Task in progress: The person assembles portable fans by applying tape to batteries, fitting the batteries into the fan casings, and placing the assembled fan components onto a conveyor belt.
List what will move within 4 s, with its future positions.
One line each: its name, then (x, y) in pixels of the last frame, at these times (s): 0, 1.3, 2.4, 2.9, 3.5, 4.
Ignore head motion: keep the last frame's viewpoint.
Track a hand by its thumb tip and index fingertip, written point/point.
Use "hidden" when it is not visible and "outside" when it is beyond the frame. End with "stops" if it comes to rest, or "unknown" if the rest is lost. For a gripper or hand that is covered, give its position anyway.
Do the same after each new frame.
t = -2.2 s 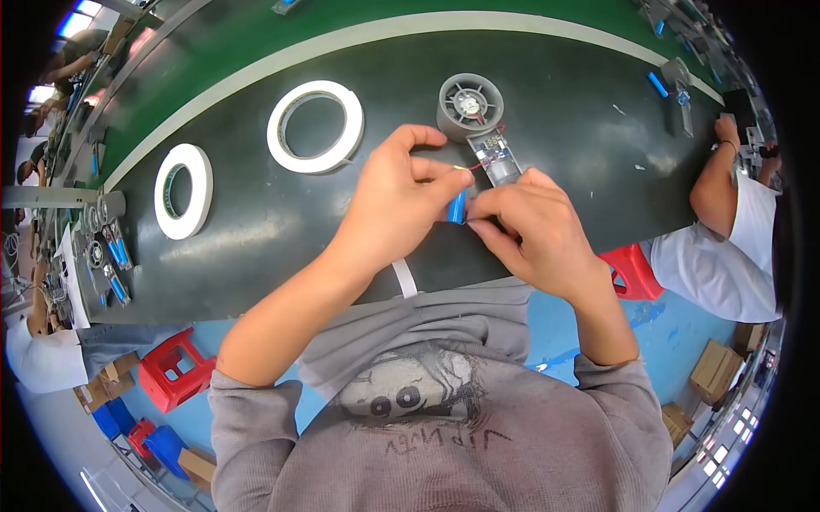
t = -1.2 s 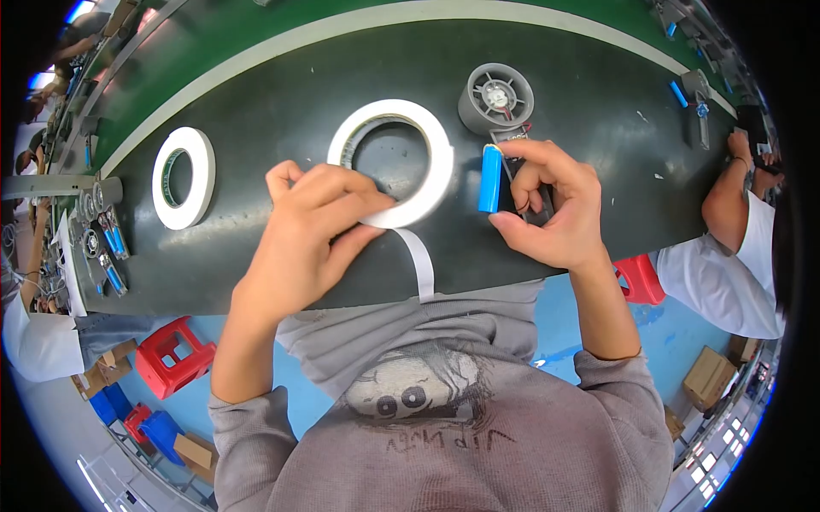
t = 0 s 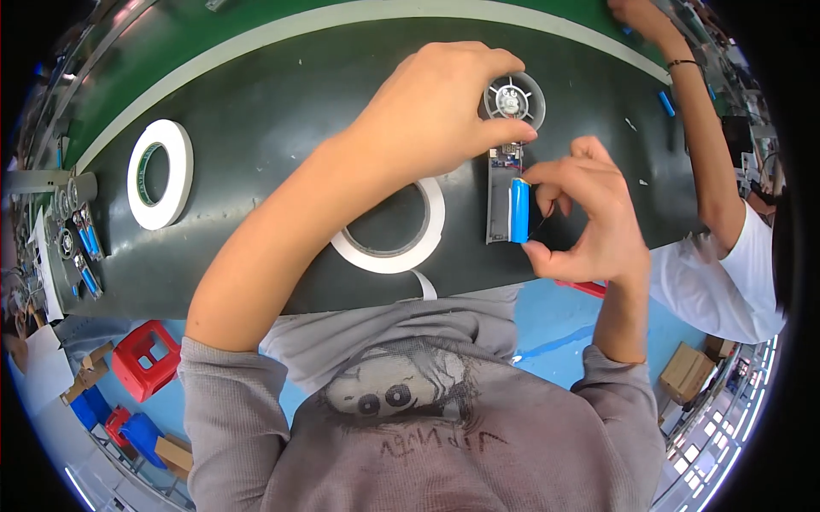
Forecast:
white tape roll: (387, 218) (421, 206) (402, 187) (441, 167) stops
gray fan casing: (510, 151) outside stops
gray fan casing: hidden outside outside (570, 114) (519, 140) (519, 140)
blue battery: (519, 211) outside stops
blue battery: hidden (616, 6) (586, 7) (626, 197) (582, 218) (575, 218)
left hand: (521, 131)/(515, 71) (399, 274)/(411, 251) (428, 240)/(432, 209) (610, 192)/(603, 171) (580, 198)/(550, 172) (483, 214)/(489, 173)
right hand: (539, 242)/(532, 181) outside (599, 9)/(593, 20) (625, 179)/(612, 194) (580, 243)/(584, 232) (553, 248)/(564, 180)

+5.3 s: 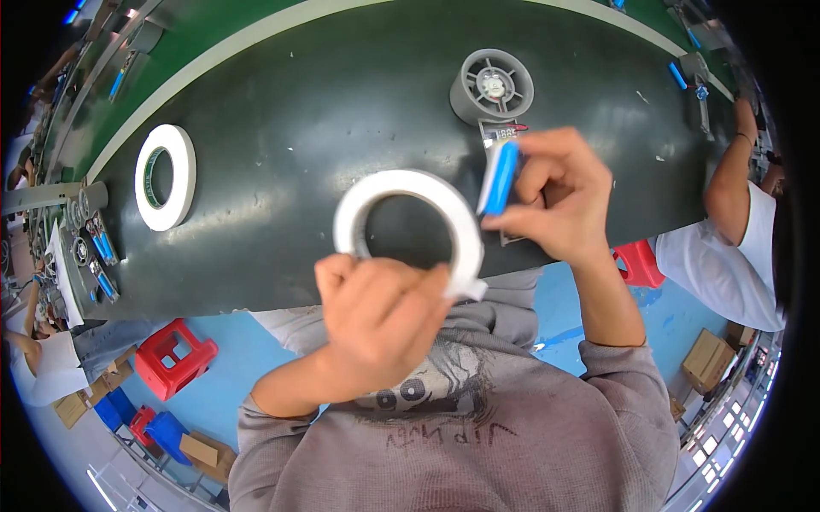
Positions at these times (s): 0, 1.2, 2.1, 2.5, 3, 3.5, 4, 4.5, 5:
white tape roll: (407, 237) (354, 203) (357, 197) (333, 144) (332, 162) (327, 166) (321, 163) stops
gray fan casing: (497, 124) (514, 155) outside stops
gray fan casing: outside outside outside outside outside (540, 79) (495, 150) stops
blue battery: (501, 178) (479, 211) outside stops
blue battery: hidden hidden outside outside outside (590, 132) (509, 210) (502, 250) (479, 236)
white tape backing strip: (473, 289) (424, 264) (424, 264) (417, 233) (418, 268) stops
left hand: (435, 299)/(440, 275) (509, 135)/(509, 68) (356, 271)/(357, 236) (368, 209)/(354, 198) (369, 212)/(359, 183) (389, 225)/(381, 199) (518, 211)/(507, 191) (511, 194)/(480, 185) (495, 189)/(470, 171)
right hand: (483, 220)/(505, 143) (544, 221)/(522, 175) outside (411, 216)/(414, 237) outside (564, 121)/(574, 113) (499, 228)/(515, 199) (497, 267)/(529, 229) (491, 267)/(492, 220)

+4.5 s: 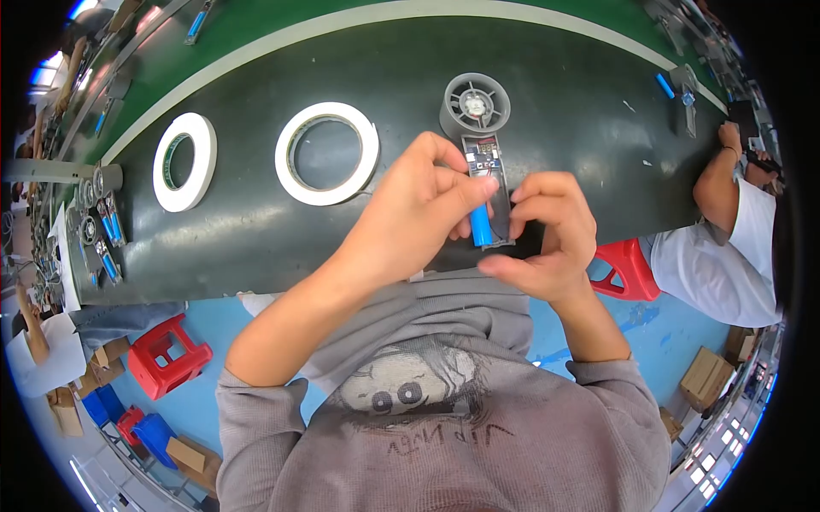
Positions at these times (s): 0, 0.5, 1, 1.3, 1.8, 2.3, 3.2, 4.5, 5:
white tape roll: (327, 154) (327, 154) (327, 154) (336, 161) (378, 190) (348, 189) (329, 180) (333, 113) (324, 113)
gray fan casing: (482, 151) (482, 151) (482, 151) (482, 151) (482, 151) (482, 151) (498, 143) outside outside
blue battery: (479, 223) (457, 209) (452, 195) (447, 172) (451, 163) (486, 180) (496, 193) outside outside
white tape backing strip: (404, 241) (404, 241) (404, 241) (404, 241) (439, 244) (406, 240) (406, 240) (401, 189) (385, 193)
left hand: (490, 179)/(464, 174) (475, 173)/(454, 160) (454, 180)/(437, 142) (342, 219)/(342, 195) (407, 255)/(408, 227) (372, 194)/(364, 153) (505, 138)/(499, 76) (367, 180)/(359, 155) (340, 181)/(346, 148)
right hand: (480, 249)/(507, 210) (475, 251)/(474, 203) (465, 237)/(450, 155) (462, 219)/(450, 137) (455, 208)/(453, 131) (501, 216)/(484, 147) (504, 227)/(502, 171) (423, 254)/(443, 267) (400, 244)/(428, 248)

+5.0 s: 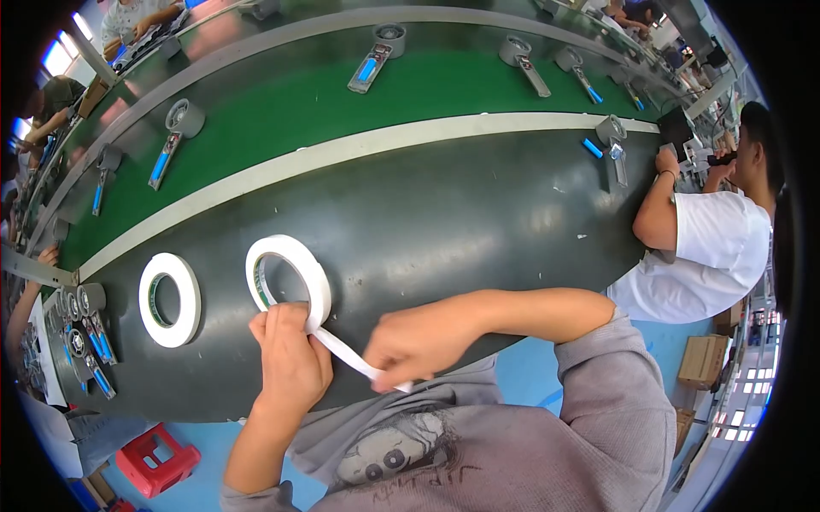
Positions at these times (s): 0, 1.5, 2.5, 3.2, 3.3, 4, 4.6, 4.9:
white tape roll: (287, 284) (308, 324) (308, 324) (327, 320) (335, 323) (336, 348) (231, 350) (231, 350)
gray fan casing: (524, 64) (524, 64) (524, 64) (524, 64) (524, 64) (524, 64) (524, 64) (419, 286)
blue battery: hidden (478, 317) (445, 339) (420, 328) (421, 329) (390, 324) (368, 366) (383, 359)
white tape backing strip: (352, 357) (402, 409) (402, 409) (385, 373) (390, 373) (416, 368) (328, 381) (328, 381)
left hand: (311, 335)/(312, 311) (458, 308)/(449, 311) (449, 317)/(418, 285) (336, 366)/(330, 348) (343, 368)/(338, 352) (380, 378)/(375, 364) (324, 302)/(306, 255) (413, 279)/(398, 231)
right hand: (372, 388)/(395, 382) (480, 290)/(484, 285) (461, 342)/(435, 296) (428, 351)/(412, 287) (428, 350)/(412, 286) (405, 339)/(393, 284) (413, 362)/(389, 307) (430, 365)/(413, 317)

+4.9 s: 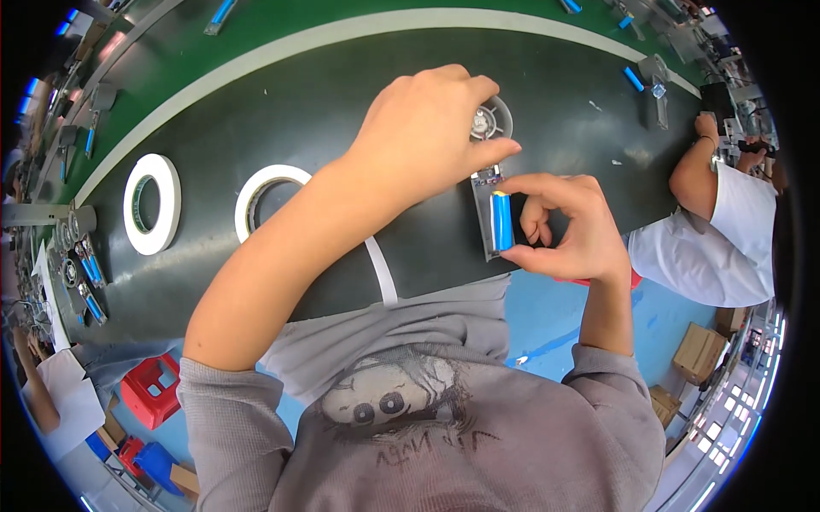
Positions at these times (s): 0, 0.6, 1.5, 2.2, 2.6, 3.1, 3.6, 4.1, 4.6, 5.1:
white tape roll: (281, 211) (281, 211) (276, 207) (279, 162) (288, 181) (281, 159) (281, 159) (281, 159) (287, 162) (334, 170)
gray fan casing: (488, 169) (487, 166) outside stops
gray fan casing: (688, 60) (688, 60) (688, 60) outside (527, 3) (535, 116) (545, 132) stops
blue battery: (501, 221) (484, 210) outside stops
blue battery: (571, 5) (571, 5) (571, 5) (571, 38) (569, 57) (583, 193) (584, 205) (546, 207) (554, 210) (549, 204)
white tape backing strip: (382, 271) (382, 271) (394, 246) (382, 273) (382, 273) (382, 273) (382, 273) (382, 273) (382, 273) (424, 282)
left hand: (502, 149)/(487, 96) (497, 143)/(490, 85) (320, 267)/(309, 251) (302, 224)/(304, 186) (313, 241)/(313, 206) (537, 220)/(525, 210) (540, 181)/(534, 182) (516, 175)/(494, 155) (339, 216)/(337, 167) (337, 251)/(338, 214)
right hand: (511, 253)/(499, 193) (508, 238)/(493, 190) (410, 6)/(404, 30) outside (537, 54)/(556, 53) (538, 186)/(547, 175) (546, 206)/(557, 188) (533, 227)/(530, 201) (520, 248)/(508, 163) (503, 245)/(504, 155)

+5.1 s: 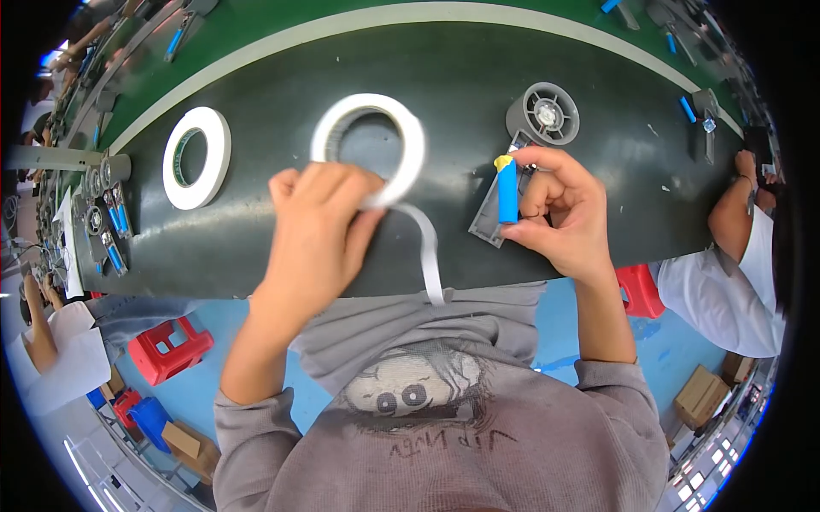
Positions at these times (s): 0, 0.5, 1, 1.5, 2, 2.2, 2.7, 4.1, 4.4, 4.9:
white tape roll: (368, 151) (421, 186) (421, 186) (418, 209) (360, 182) (360, 182) (360, 182) (354, 194) (384, 144) (395, 120)
gray fan casing: (524, 147) (524, 147) (524, 147) (524, 147) (524, 147) (510, 143) (531, 134) outside stops
gray fan casing: (707, 122) (707, 122) hidden hidden hidden hidden hidden (640, 130) (668, 140) (668, 140)
blue battery: (507, 191) (501, 191) (503, 199) (503, 177) (534, 184) (508, 197) (516, 185) outside stops
blue battery: (688, 110) (688, 110) (688, 110) hidden hidden hidden hidden (651, 160) (669, 175) (669, 175)
white tape backing strip: (428, 250) (444, 279) (448, 283) (483, 266) (414, 244) (414, 244) (414, 244) (414, 244) (441, 204) (468, 216)
left hand: (363, 214)/(367, 185) (412, 263)/(425, 235) (418, 269)/(439, 237) (453, 277)/(462, 246) (412, 165)/(399, 118) (530, 123)/(523, 62) (540, 126)/(530, 75) (341, 253)/(345, 221) (394, 206)/(389, 190) (394, 170)/(394, 156)
right hand: (497, 230)/(506, 155) (495, 234)/(502, 152) (503, 240)/(505, 161) (501, 220)/(510, 145) (537, 221)/(541, 148) (520, 235)/(519, 171) (526, 218)/(523, 173) (639, 159)/(647, 125) (596, 145)/(586, 128) (525, 118)/(524, 123)

